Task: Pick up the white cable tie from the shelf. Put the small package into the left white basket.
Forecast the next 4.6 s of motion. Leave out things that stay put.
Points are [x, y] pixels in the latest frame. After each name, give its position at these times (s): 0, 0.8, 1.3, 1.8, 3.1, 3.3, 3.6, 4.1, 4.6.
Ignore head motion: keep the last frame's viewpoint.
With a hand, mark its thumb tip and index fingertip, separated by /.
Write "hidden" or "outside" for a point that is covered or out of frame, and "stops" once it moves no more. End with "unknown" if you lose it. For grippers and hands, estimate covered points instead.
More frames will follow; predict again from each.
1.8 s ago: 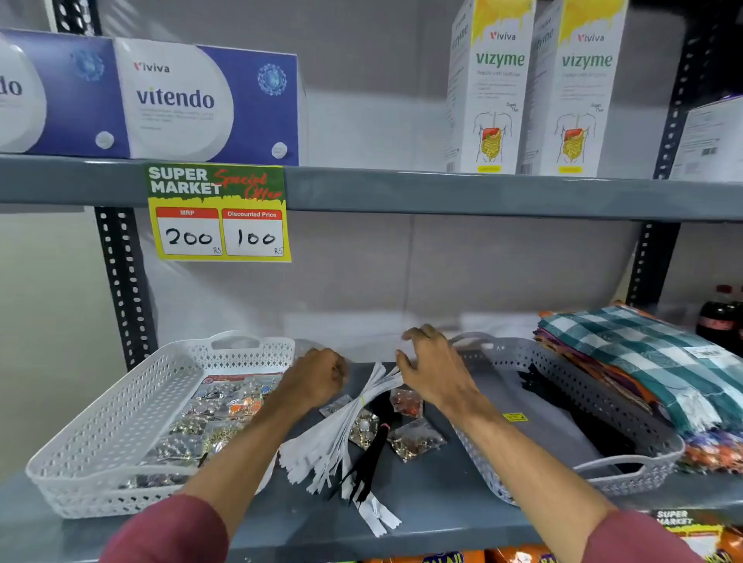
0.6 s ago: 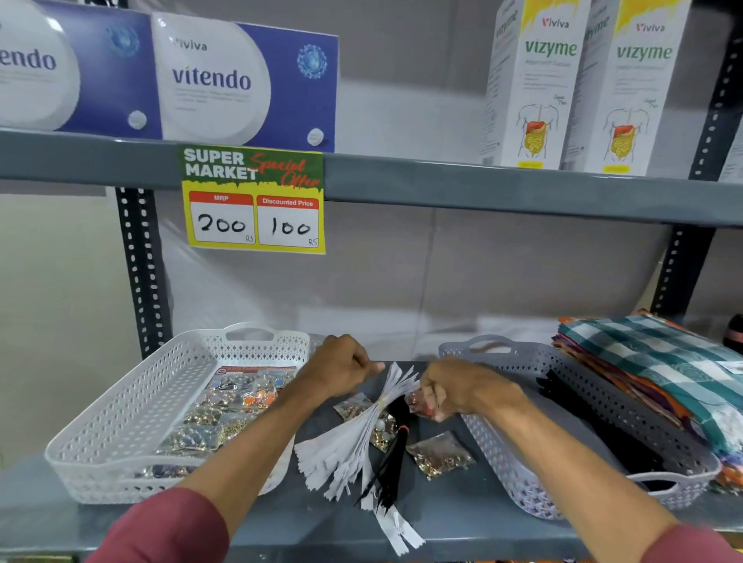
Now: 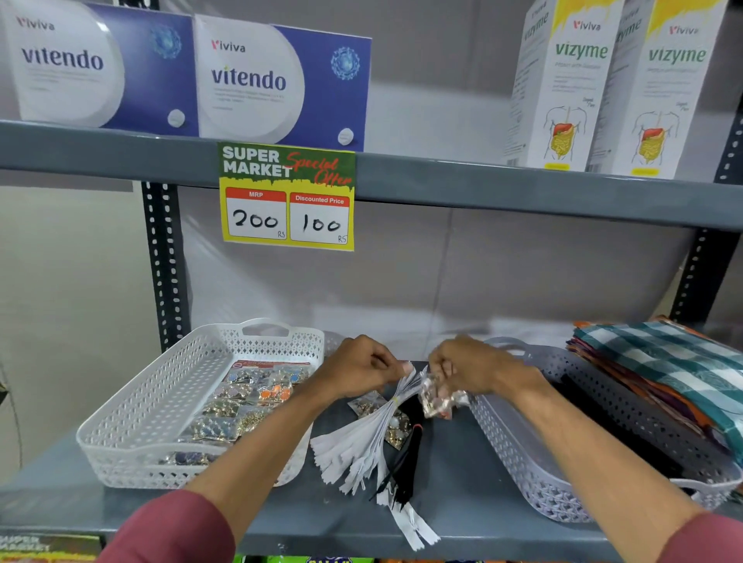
white cable tie bundle: [369, 432] [369, 432] [369, 432] [369, 432] [369, 432] [371, 428] [381, 431] [433, 450] [435, 451]
black cable tie bundle: [407, 457] [407, 457] [407, 457] [407, 457] [407, 457] [420, 455] [455, 439] [482, 449] [475, 463]
small packet of gold buttons: [441, 397] [363, 373] [358, 402] stops
small packet of red-orange buttons: [436, 403] [436, 403] [437, 405] [449, 356] [352, 386] [350, 386] [347, 386] stops
left hand: [412, 370]/[400, 375] [354, 372]/[348, 351] [346, 389]/[339, 378] [397, 342]/[391, 340] [362, 370]/[351, 360] [410, 412]/[382, 406] [399, 401]/[383, 399] [431, 412]/[427, 424] [372, 389]/[391, 387]
right hand: [441, 401]/[445, 387] [450, 382]/[446, 366] [449, 407]/[444, 386] [459, 334]/[454, 319] [421, 389]/[432, 387] [419, 431]/[429, 404] [450, 412]/[450, 399] [472, 398]/[461, 389] [397, 417]/[403, 408]

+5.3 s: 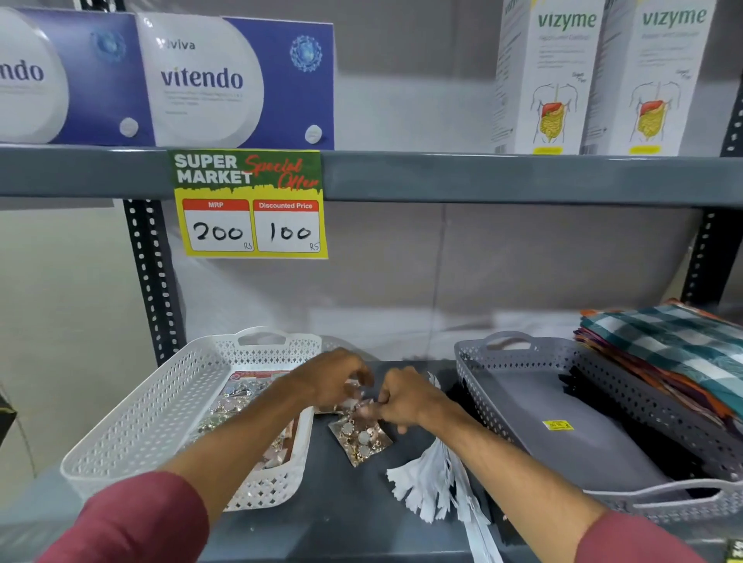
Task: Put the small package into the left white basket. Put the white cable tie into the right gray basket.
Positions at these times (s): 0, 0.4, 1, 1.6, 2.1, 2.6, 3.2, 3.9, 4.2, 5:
black cable tie bundle: [478, 464] [478, 464] [478, 464] hidden hidden hidden hidden hidden hidden [491, 477]
small packet of gold buttons: [356, 411] [356, 411] [356, 411] [356, 411] [356, 411] [371, 420] [365, 419] [267, 400] stops
small packet of red-orange buttons: [342, 392] [342, 392] [342, 392] [342, 392] [342, 392] [346, 387] [253, 358] [220, 415] stops
small packet of silver buttons: [361, 436] [365, 435] [333, 356] [278, 382] hidden hidden [286, 382] stops
small packet of bronze buttons: [346, 398] [335, 404] [273, 346] [229, 387] hidden hidden [241, 387] stops
left hand: [352, 392]/[367, 385] [343, 402]/[358, 403] [264, 329]/[276, 328] [240, 369]/[249, 368] [339, 365]/[356, 362] [350, 368]/[358, 364] [252, 349]/[248, 350] [211, 395]/[215, 394] [217, 398]/[219, 391] [436, 419]/[430, 422]
right hand: [359, 417]/[386, 423] [369, 442]/[383, 427] [333, 336]/[334, 338] [297, 363]/[294, 360] [358, 405]/[375, 387] [377, 426]/[379, 405] [360, 422]/[366, 408] [274, 390]/[272, 361] [282, 408]/[283, 401] [460, 415]/[454, 402]

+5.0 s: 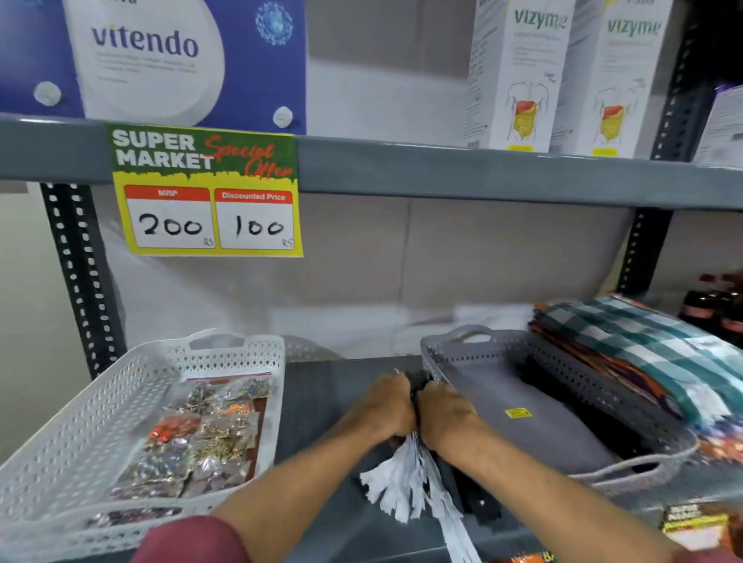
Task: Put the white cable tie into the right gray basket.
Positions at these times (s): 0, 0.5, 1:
white cable tie bundle: [409, 459] [417, 404] [514, 422]
black cable tie bundle: [462, 470] [494, 387] [555, 403]
left hand: [407, 416]/[401, 420] [415, 364]/[403, 376] [499, 390]/[495, 380]
right hand: [430, 411]/[424, 398] [477, 367]/[492, 361] [534, 398]/[536, 387]

